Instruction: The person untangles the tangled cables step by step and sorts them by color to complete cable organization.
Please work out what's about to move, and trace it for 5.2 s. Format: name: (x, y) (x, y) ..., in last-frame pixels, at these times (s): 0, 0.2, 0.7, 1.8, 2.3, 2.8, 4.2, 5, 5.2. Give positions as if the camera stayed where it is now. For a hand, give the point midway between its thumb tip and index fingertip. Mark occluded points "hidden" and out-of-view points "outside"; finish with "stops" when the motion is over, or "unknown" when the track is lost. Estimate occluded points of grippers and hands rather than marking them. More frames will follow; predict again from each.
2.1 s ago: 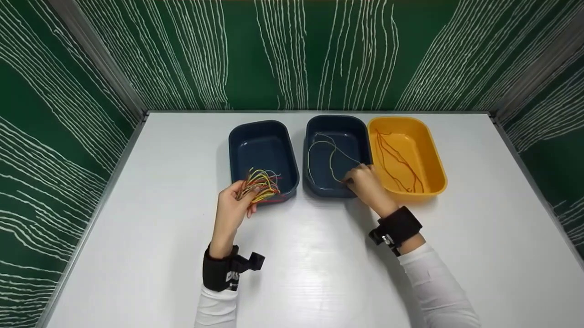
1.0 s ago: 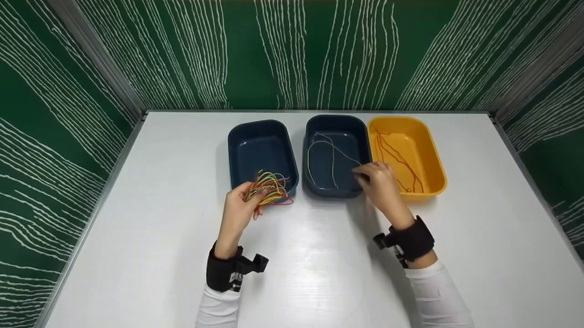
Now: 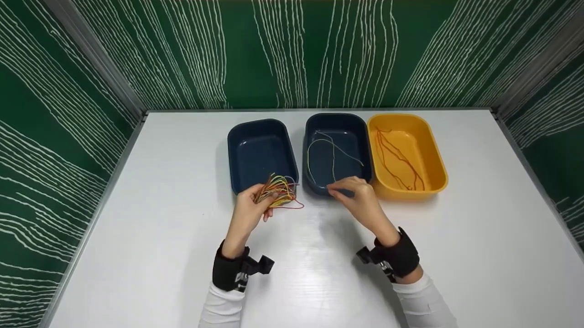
bundle of tangled colored cables: (277, 191) (279, 193) (283, 195) (284, 194) (275, 190) (261, 187) (269, 190) stops
thin red cable: (302, 207) (304, 209) (308, 212) (312, 208) (325, 199) (361, 181) (408, 165) stops
left hand: (289, 192) (291, 194) (296, 195) (296, 196) (288, 193) (273, 189) (281, 192) stops
right hand: (340, 189) (333, 192) (326, 197) (324, 207) (339, 199) (374, 184) (429, 174) stops

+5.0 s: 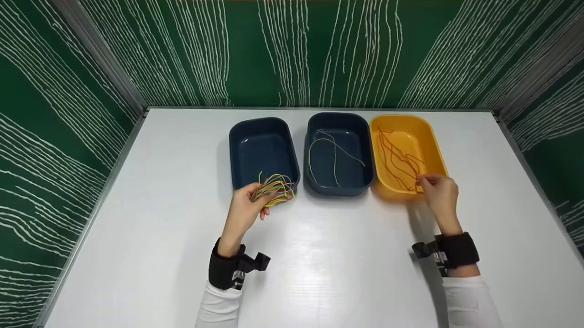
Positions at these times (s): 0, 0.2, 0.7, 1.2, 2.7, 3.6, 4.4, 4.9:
bundle of tangled colored cables: (273, 190) (274, 189) (275, 191) (277, 192) (295, 199) (293, 200) (289, 198) (281, 195)
thin yellow cable: hidden hidden hidden hidden hidden (313, 191) (322, 187) (328, 183)
left hand: (286, 192) (287, 192) (288, 193) (290, 194) (306, 201) (305, 201) (301, 200) (293, 196)
right hand: (431, 174) (429, 174) (429, 173) (416, 168) (325, 199) (339, 191) (356, 182) (377, 173)

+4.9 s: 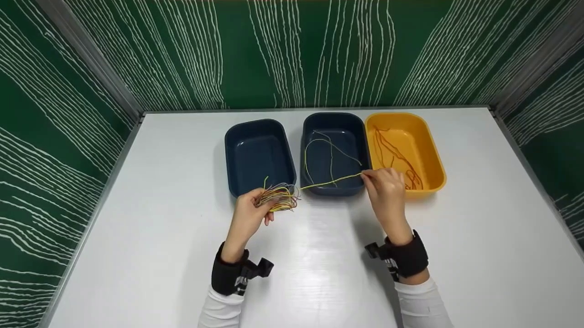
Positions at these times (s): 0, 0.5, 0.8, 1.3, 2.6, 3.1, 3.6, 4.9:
bundle of tangled colored cables: (276, 197) (273, 195) (264, 192) (258, 190) (241, 186) (245, 187) (249, 187) (254, 188)
thin yellow cable: (324, 183) (329, 183) (330, 181) (327, 180) (382, 148) (372, 126) (350, 108) (335, 150)
left hand: (289, 198) (286, 197) (276, 192) (269, 190) (251, 186) (255, 186) (260, 188) (265, 188)
right hand: (373, 172) (389, 168) (397, 168) (403, 169) (450, 160) (449, 133) (429, 101) (379, 137)

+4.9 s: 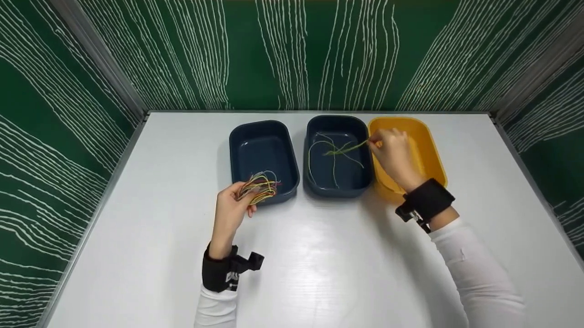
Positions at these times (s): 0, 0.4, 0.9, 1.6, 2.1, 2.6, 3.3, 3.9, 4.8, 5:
bundle of tangled colored cables: (258, 187) (259, 187) (261, 188) (267, 191) (272, 192) (279, 195) (288, 198) (293, 201) (285, 197) (277, 193)
thin yellow cable: (339, 151) (330, 168) (318, 171) (311, 172) stops
thin red cable: hidden hidden hidden hidden hidden hidden hidden (309, 203) (307, 191) (309, 184)
left hand: (269, 187) (269, 188) (271, 188) (277, 191) (282, 193) (291, 196) (299, 199) (304, 202) (294, 196) (286, 194)
right hand: (382, 140) (374, 157) (367, 167) (366, 169) (357, 173) (339, 189) (324, 200) (324, 203) (340, 192) (353, 186)

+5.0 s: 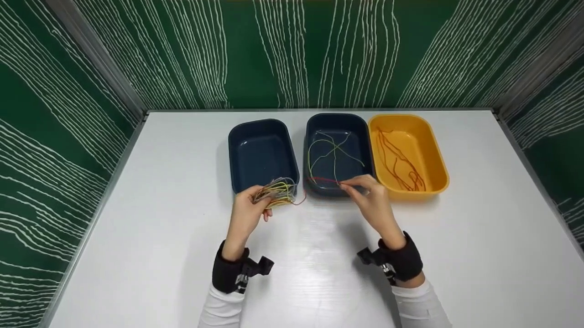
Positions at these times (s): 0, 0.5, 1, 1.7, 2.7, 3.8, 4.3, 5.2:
bundle of tangled colored cables: (276, 193) (271, 190) (266, 188) (264, 189) (259, 188) (261, 189) (263, 190) (269, 190)
thin red cable: (308, 183) (317, 185) (321, 186) (328, 183) (400, 155) (407, 165) (405, 167) (403, 174)
left hand: (285, 193) (282, 191) (279, 190) (276, 191) (270, 189) (272, 191) (274, 190) (280, 192)
right hand: (353, 185) (368, 179) (378, 179) (393, 176) (457, 175) (467, 181) (457, 178) (448, 176)

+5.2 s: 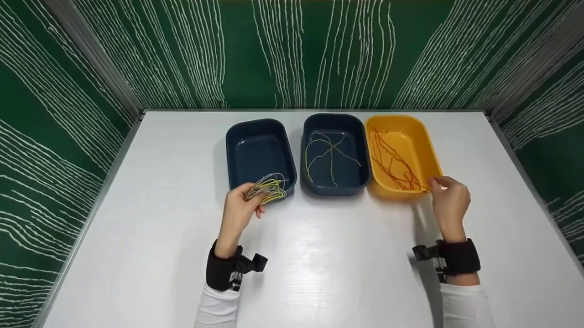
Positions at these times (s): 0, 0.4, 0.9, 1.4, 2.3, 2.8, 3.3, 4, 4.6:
bundle of tangled colored cables: (267, 189) (273, 190) (287, 191) (294, 191) (310, 195) (312, 198) (318, 200) (320, 213) (323, 212)
left hand: (278, 191) (286, 193) (299, 194) (306, 194) (310, 199) (313, 203) (318, 209) (316, 204) (313, 204)
right hand: (442, 175) (403, 176) (321, 190) (306, 190) (318, 192) (317, 200) (317, 210) (322, 225) (325, 222)

